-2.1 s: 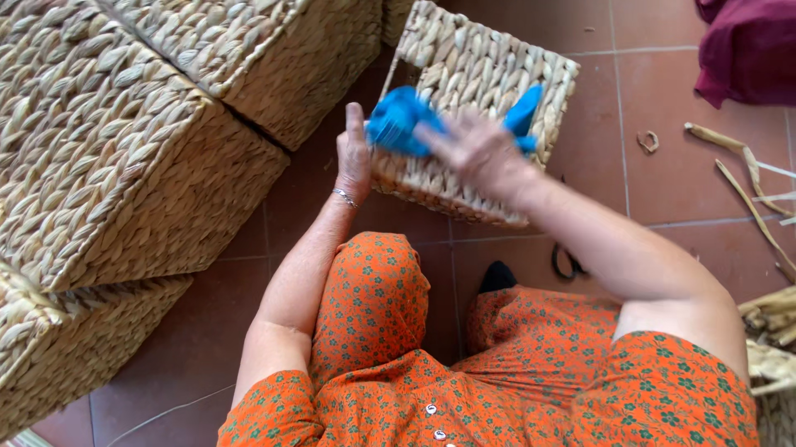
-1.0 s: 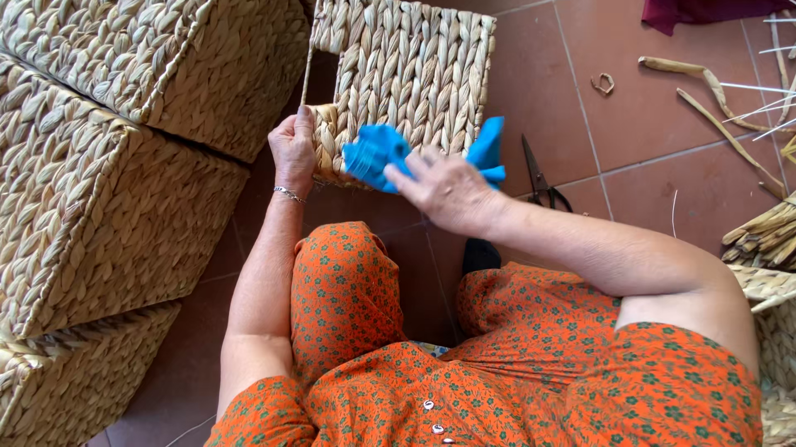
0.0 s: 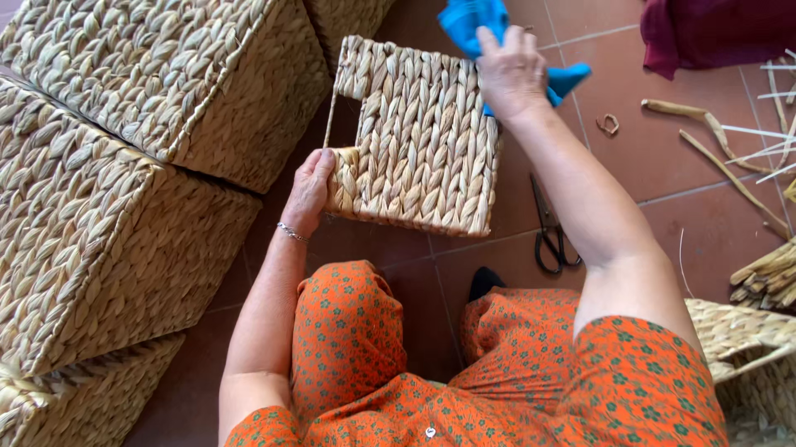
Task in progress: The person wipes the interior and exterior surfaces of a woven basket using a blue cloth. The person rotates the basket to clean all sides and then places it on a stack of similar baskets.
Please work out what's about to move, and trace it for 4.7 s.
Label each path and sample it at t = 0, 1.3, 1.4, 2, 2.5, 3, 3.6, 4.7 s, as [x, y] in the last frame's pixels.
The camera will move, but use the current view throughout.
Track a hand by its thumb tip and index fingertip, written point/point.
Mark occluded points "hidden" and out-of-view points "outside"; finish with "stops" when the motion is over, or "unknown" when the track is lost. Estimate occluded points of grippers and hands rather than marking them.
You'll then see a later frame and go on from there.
small woven basket: [415, 137] [415, 120] [406, 123] [413, 131] [414, 124] [416, 125] [415, 134] [407, 137]
blue cloth: [491, 43] [373, 198] [369, 156] [342, 127] [351, 175] [379, 148] [396, 76] [481, 84]
left hand: [329, 149]/[342, 151] [314, 154]/[333, 170] [305, 156]/[331, 165] [305, 169]/[321, 173] [309, 164]/[314, 169] [316, 161]/[322, 168] [315, 161]/[321, 181] [315, 159]/[320, 181]
right hand: [490, 59]/[486, 34] [389, 201]/[361, 197] [397, 159]/[368, 156] [368, 140]/[341, 132] [372, 193]/[344, 178] [397, 167]/[377, 156] [405, 98]/[381, 81] [489, 99]/[466, 78]

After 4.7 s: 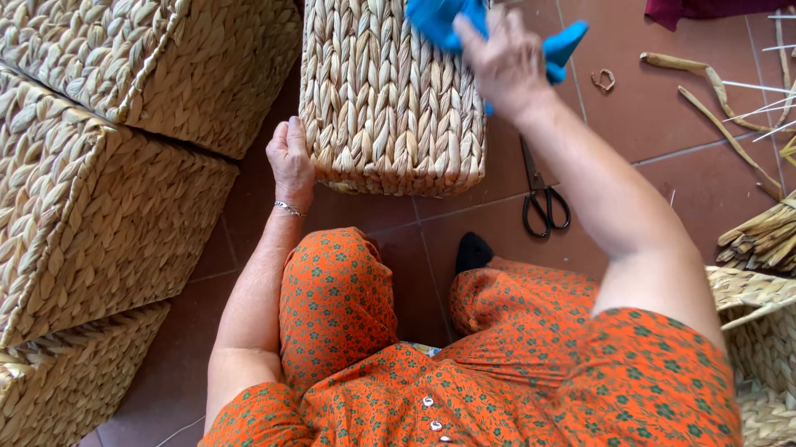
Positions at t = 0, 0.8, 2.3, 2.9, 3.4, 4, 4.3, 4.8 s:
small woven basket: [393, 93] [391, 93] [398, 84] [411, 41] [387, 55] [385, 49] [390, 45] [382, 54]
blue cloth: [473, 30] [446, 10] [518, 32] [563, 23] [361, 81] outside [340, 101] [368, 76]
left hand: [293, 118]/[300, 143] [292, 120]/[301, 143] [296, 64]/[299, 66] [295, 44]/[325, 41] [291, 101]/[308, 120] [292, 102]/[314, 125] [289, 104]/[313, 117] [287, 98]/[315, 115]
right hand: [481, 48]/[456, 23] [416, 17]/outside outside outside [390, 121]/[365, 85] outside [370, 105]/[335, 101] [391, 87]/[361, 74]

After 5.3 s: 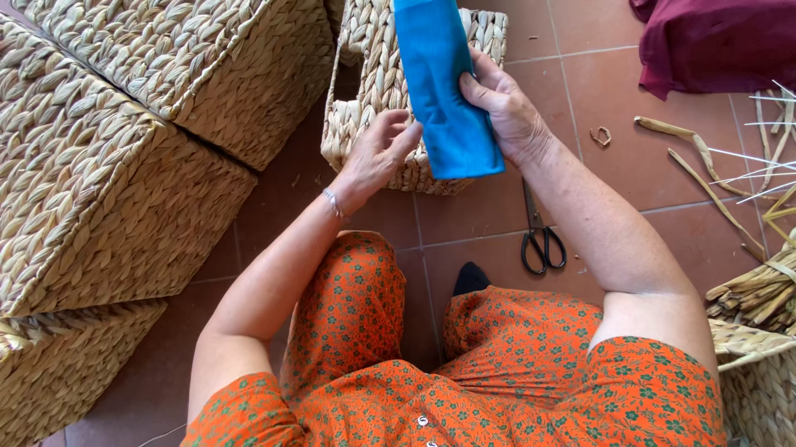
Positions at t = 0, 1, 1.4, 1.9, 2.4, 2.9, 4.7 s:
small woven basket: [410, 97] [410, 97] [410, 97] [410, 97] [419, 87] [417, 86] [416, 121]
blue cloth: [445, 89] [436, 94] [440, 92] [428, 102] [415, 126] [490, 23] [524, 106]
left hand: [411, 128]/[405, 119] [416, 105]/[402, 83] [436, 110]/[424, 89] [457, 153]/[453, 127] [320, 87]/[335, 99] [322, 93]/[345, 114] [325, 103]/[348, 115]
right hand: [458, 77]/[445, 41] [441, 92]/[444, 57] [458, 63]/[448, 60] [432, 86]/[419, 74] [409, 137]/[394, 104] [475, 24]/outside [522, 92]/[506, 76]

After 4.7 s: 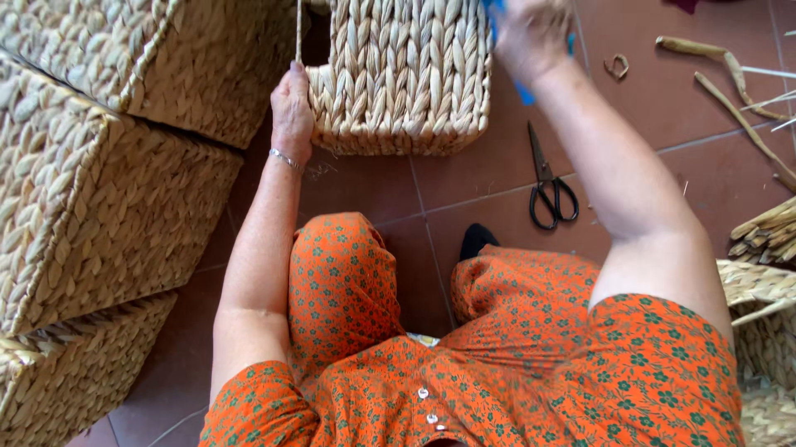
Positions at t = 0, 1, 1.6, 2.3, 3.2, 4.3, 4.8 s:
small woven basket: [396, 70] [406, 130] [426, 70] [414, 75] [405, 80] [405, 85] [410, 72]
blue cloth: [516, 35] [550, 32] [585, 47] [387, 59] outside [505, 21] [441, 42]
left hand: [294, 63]/[322, 73] [271, 83]/[328, 97] [328, 103]/[355, 89] [313, 98]/[326, 122] [307, 94]/[330, 100] [305, 93]/[329, 99] [304, 89]/[327, 94]
right hand: [513, 18]/[492, 0] [544, 19]/[534, 6] [574, 25]/[554, 21] [411, 64]/[390, 54] [409, 16]/[398, 2] [508, 13]/[499, 1] [469, 57]/[458, 50]

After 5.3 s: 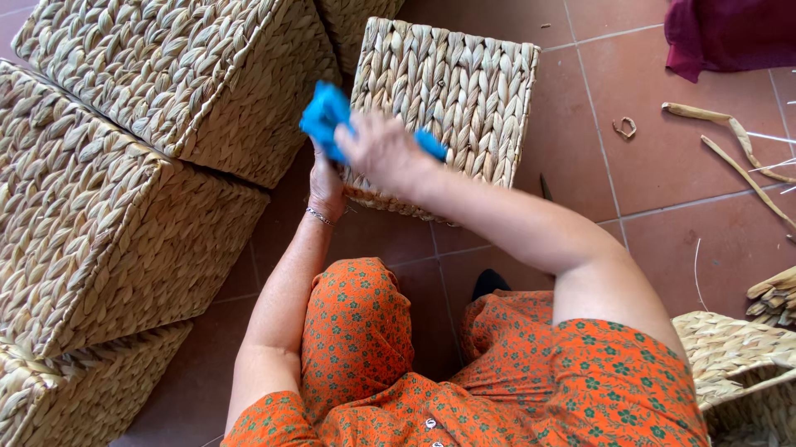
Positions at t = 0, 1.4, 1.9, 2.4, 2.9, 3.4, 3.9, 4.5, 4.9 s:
small woven basket: [440, 117] [441, 110] [440, 111] [440, 111] [439, 118] [439, 111] [418, 168] [442, 113] [438, 120]
blue cloth: [346, 124] [498, 108] [497, 109] [498, 104] [519, 41] [445, 146] [541, 105] [578, 99] [444, 120]
left hand: [317, 136]/[350, 138] [417, 81]/[398, 59] [400, 65]/[400, 76] [294, 200]/[280, 162] [366, 123]/[372, 137] [352, 133]/[361, 149] [317, 171]/[341, 180] [326, 107]/[355, 117] [345, 160]/[359, 163]
right hand: [375, 139]/[363, 125] [499, 131]/[497, 105] [498, 131]/[499, 104] [489, 127]/[489, 103] [521, 48]/[510, 29] [461, 152]/[451, 143] [536, 81]/[532, 75] [568, 79]/[552, 68] [454, 149]/[440, 128]

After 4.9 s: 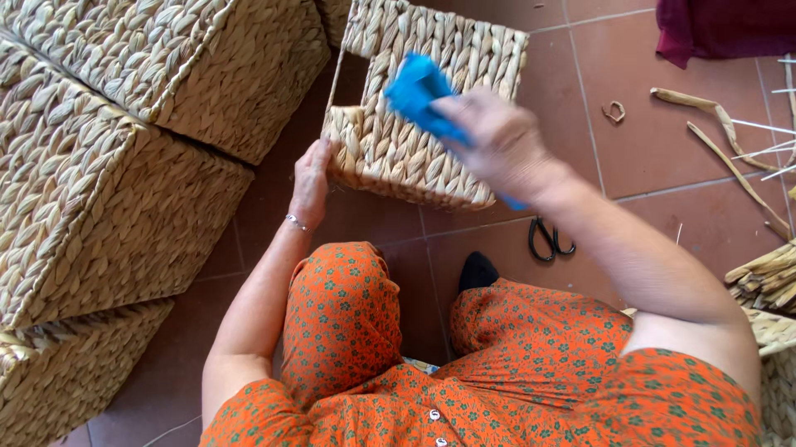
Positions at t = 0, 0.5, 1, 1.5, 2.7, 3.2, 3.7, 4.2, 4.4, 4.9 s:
small woven basket: [425, 104] [422, 110] [424, 101] [419, 101] [477, 135] [465, 129] [446, 117] [463, 117] [483, 113] [498, 110]
blue cloth: [433, 106] [495, 25] [388, 72] [400, 176] [583, 156] [551, 65] [579, 121] [535, 160] [574, 127] [553, 205]
left hand: [326, 143]/[341, 147] [325, 147]/[341, 166] [317, 144]/[342, 157] [317, 134]/[343, 147] [467, 212]/[455, 196] [397, 161]/[356, 114] [403, 139]/[353, 116] [414, 143]/[362, 119] [412, 128]/[350, 97] [424, 147]/[398, 92]
right hand: [443, 137]/[429, 115] [475, 22]/outside [417, 81]/[404, 79] [424, 180]/[409, 170] [582, 149]/[601, 119] [540, 74]/[542, 45] [574, 141]/[571, 109] [544, 173]/[543, 142] [585, 136]/[589, 100] [568, 215]/[561, 184]

